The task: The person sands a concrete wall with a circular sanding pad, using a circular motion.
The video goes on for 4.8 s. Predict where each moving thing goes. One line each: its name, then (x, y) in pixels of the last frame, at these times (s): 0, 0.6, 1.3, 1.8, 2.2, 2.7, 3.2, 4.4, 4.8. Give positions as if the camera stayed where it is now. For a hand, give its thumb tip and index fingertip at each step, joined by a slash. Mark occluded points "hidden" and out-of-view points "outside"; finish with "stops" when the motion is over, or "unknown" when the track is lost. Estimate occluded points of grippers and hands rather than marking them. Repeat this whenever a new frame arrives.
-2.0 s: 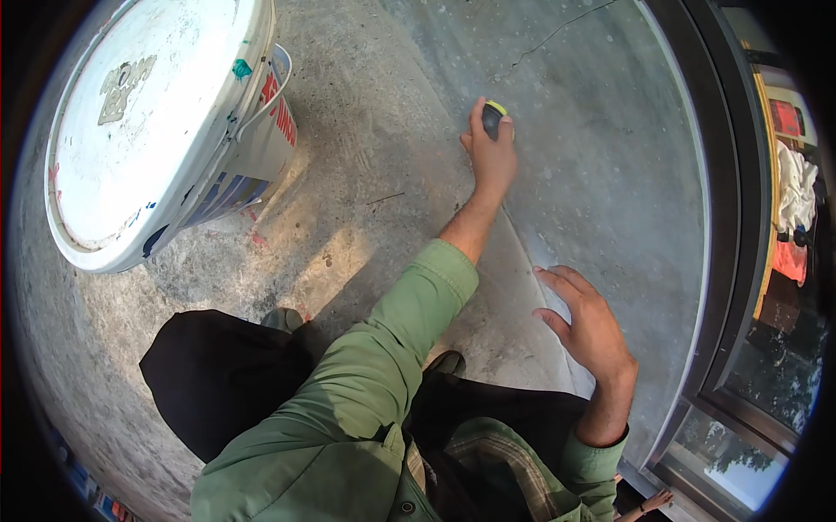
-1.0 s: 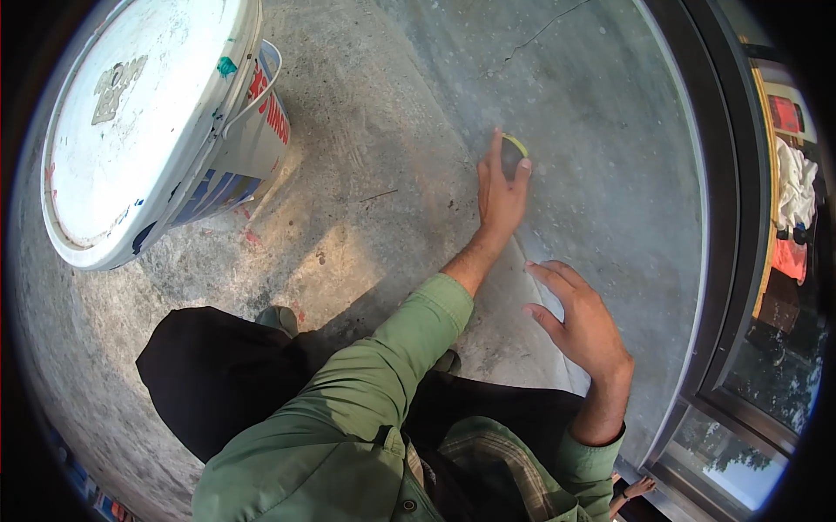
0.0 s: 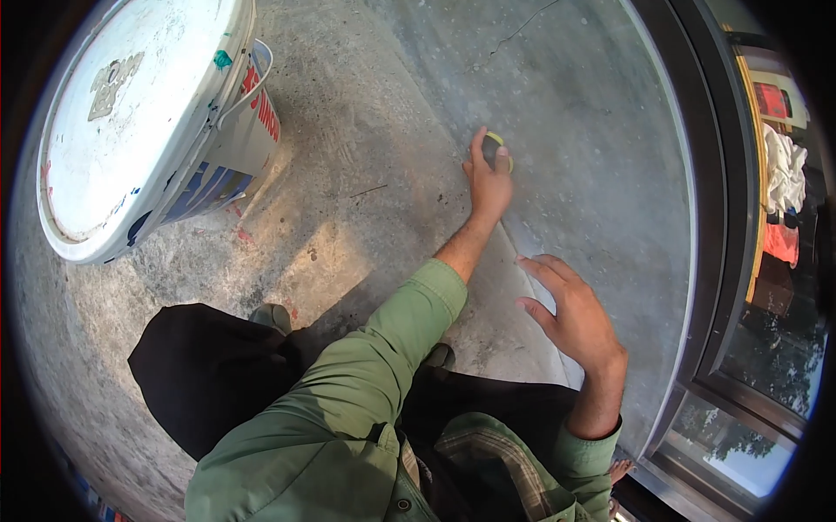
black and yellow round sanding pad: (495, 151) (506, 201) (506, 201) (477, 152) (492, 177) (511, 222) (488, 174) (478, 146) (516, 223)
left hand: (502, 149)/(480, 127) (508, 194)/(490, 172) (511, 203)/(498, 175) (492, 159)/(474, 133) (505, 186)/(490, 161) (521, 224)/(506, 200) (503, 181)/(483, 158) (493, 158)/(473, 133) (527, 226)/(510, 201)
right hand: (521, 306)/(523, 260) (531, 327)/(535, 282) (527, 320)/(530, 275) (538, 328)/(543, 284) (538, 327)/(544, 282) (531, 324)/(536, 279) (533, 322)/(538, 277) (546, 329)/(554, 285) (543, 325)/(551, 281)

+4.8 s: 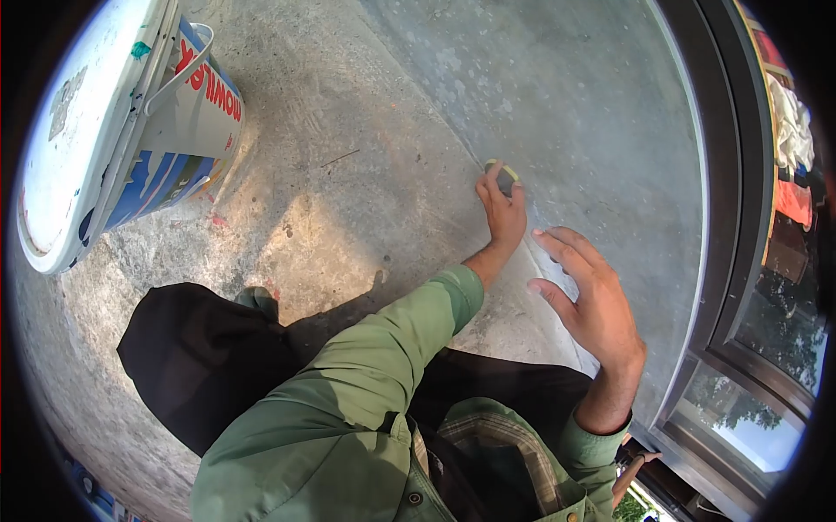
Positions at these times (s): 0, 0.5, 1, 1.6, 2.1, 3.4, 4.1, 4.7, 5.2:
black and yellow round sanding pad: (503, 179) (460, 124) (424, 68) (377, 12) (377, 7) (379, 15) (386, 24) (426, 70) (417, 55)
left hand: (515, 182)/(494, 156) (472, 123)/(449, 99) (440, 75)/(420, 48) (389, 13)/(368, 2) (387, 9)/outside (393, 20)/(371, 11) (397, 29)/(377, 14) (446, 82)/(423, 55) (439, 66)/(415, 35)
right hand: (532, 289)/(538, 236) (526, 290)/(532, 235) (525, 285)/(530, 230) (516, 268)/(524, 214) (504, 251)/(511, 198) (516, 265)/(524, 210) (528, 277)/(538, 225) (535, 283)/(546, 227) (542, 292)/(553, 235)

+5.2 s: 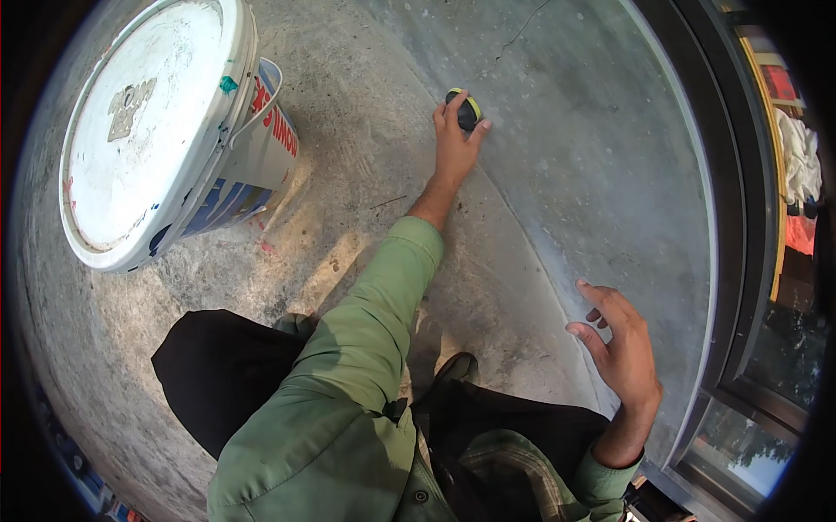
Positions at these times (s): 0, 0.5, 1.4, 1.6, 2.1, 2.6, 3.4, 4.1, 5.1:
black and yellow round sanding pad: (464, 111) (488, 158) (484, 154) (495, 169) (531, 228) (539, 243) (544, 254) (540, 260) (537, 139)
left hand: (483, 122)/(462, 91) (500, 170)/(487, 138) (497, 173)/(496, 145) (508, 190)/(508, 163) (535, 243)/(540, 223) (543, 259)/(550, 240) (549, 274)/(550, 244) (548, 278)/(552, 257) (527, 105)/(528, 86)
right hand: (568, 334)/(580, 285) (564, 335)/(576, 285) (576, 341)/(589, 294) (575, 341)/(589, 294) (580, 343)/(597, 298) (588, 351)/(604, 310) (609, 355)/(627, 320) (609, 348)/(629, 310) (546, 277)/(544, 271)

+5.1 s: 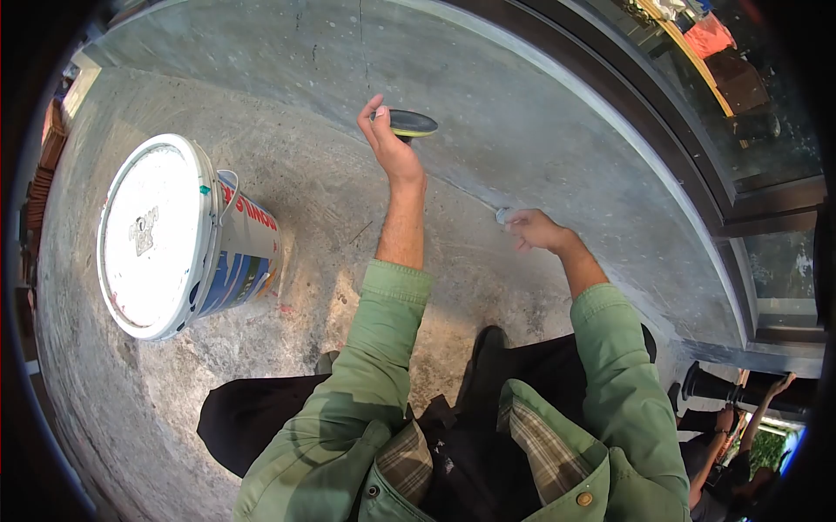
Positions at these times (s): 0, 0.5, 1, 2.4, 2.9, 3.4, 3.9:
black and yellow round sanding pad: (404, 124) (310, 118) (378, 227) (315, 184) (148, 137) (158, 139) (124, 184)
maroon sandpaper disc: (504, 217) (523, 224) (502, 214) (514, 218) (403, 176) (276, 51) (276, 38)
left hand: (376, 109)/(380, 95) (310, 75)/(319, 54) (381, 202)/(384, 187) (325, 171)/(323, 135) (152, 108)/(128, 100) (168, 143)/(156, 141) (135, 170)/(125, 155)
right hand: (508, 224)/(507, 221) (532, 213)/(517, 210) (534, 225)/(523, 221) (526, 219)/(522, 214) (420, 178)/(412, 163) (275, 53)/(272, 47) (283, 46)/(274, 43)

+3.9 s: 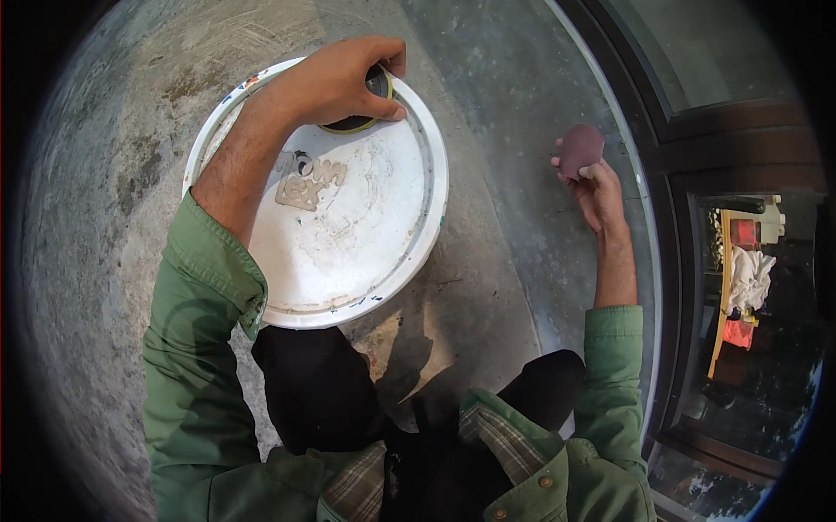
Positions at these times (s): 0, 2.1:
left hand: (396, 110)/(394, 74) (363, 135)/(354, 108)
right hand: (583, 171)/(570, 144) (480, 158)/(471, 152)

